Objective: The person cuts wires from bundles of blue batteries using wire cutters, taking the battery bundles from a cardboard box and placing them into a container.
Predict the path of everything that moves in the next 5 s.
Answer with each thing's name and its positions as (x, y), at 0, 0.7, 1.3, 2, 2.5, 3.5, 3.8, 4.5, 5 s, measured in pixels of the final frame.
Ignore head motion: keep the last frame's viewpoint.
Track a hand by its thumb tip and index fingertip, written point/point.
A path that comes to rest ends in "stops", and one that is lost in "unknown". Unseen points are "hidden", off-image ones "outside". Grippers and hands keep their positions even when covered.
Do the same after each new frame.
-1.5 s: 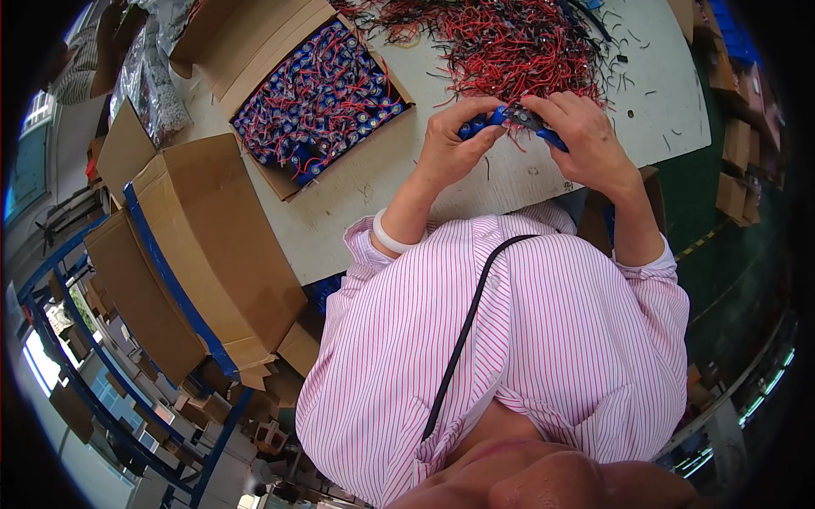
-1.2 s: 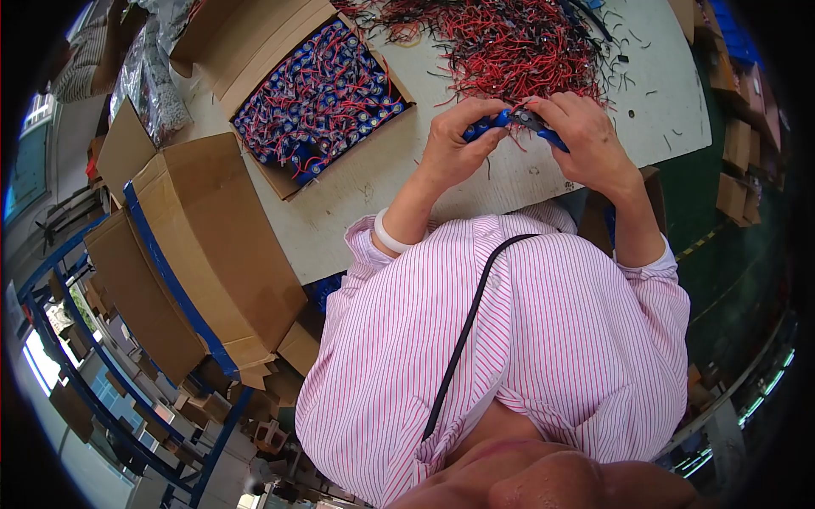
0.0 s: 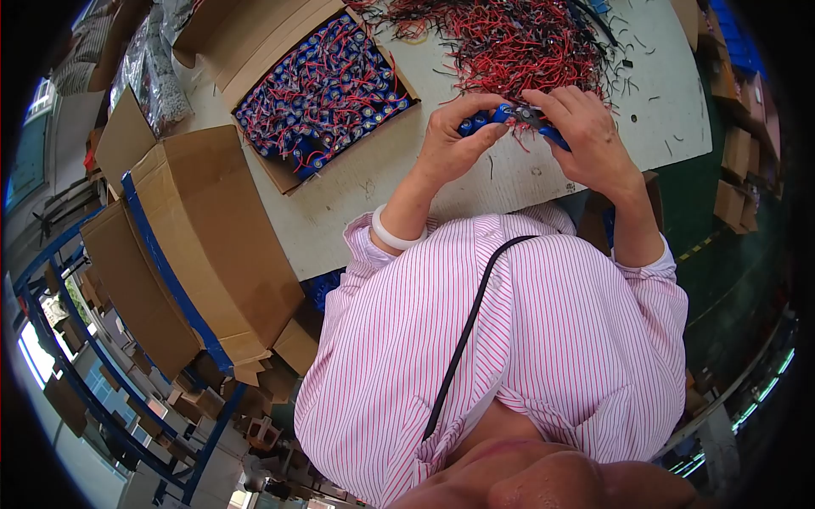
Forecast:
blue-handled wire cutters: (542, 126) (529, 132) (497, 175) (480, 198) (490, 194) (494, 191) (497, 182) (494, 176) (494, 176)
bunch of blue batteries: (481, 121) (480, 124) (397, 212) (349, 300) hidden hidden hidden hidden hidden
left hand: (503, 131)/(503, 106) (498, 135)/(499, 117) (408, 207)/(412, 186) (336, 299)/(334, 289) (334, 281)/(331, 273) (317, 180)/(283, 162) (317, 164)/(292, 147) (316, 150)/(306, 149) (296, 155)/(288, 159)
right hand: (556, 130)/(533, 95) (535, 141)/(519, 116) (504, 184)/(481, 163) (488, 205)/(455, 190) (491, 209)/(469, 184) (496, 209)/(476, 179) (499, 202)/(479, 170) (496, 198)/(476, 165) (495, 197)/(476, 163)

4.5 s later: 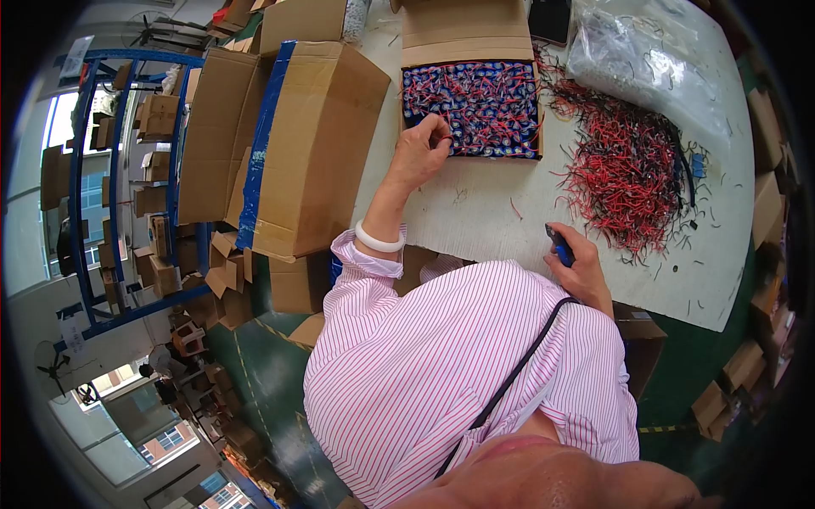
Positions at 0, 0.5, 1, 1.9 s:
blue-handled wire cutters: (559, 244) (558, 244) (600, 222) (596, 215)
bunch of blue batteries: (441, 136) (447, 138) (534, 209) (569, 216)
left hand: (451, 141)/(445, 136) (440, 133)/(433, 132) (508, 201)/(508, 187) (583, 188)/(586, 178)
right hand: (550, 261)/(552, 229) (550, 260)/(553, 227) (576, 230)/(588, 195) (577, 217)/(585, 185)

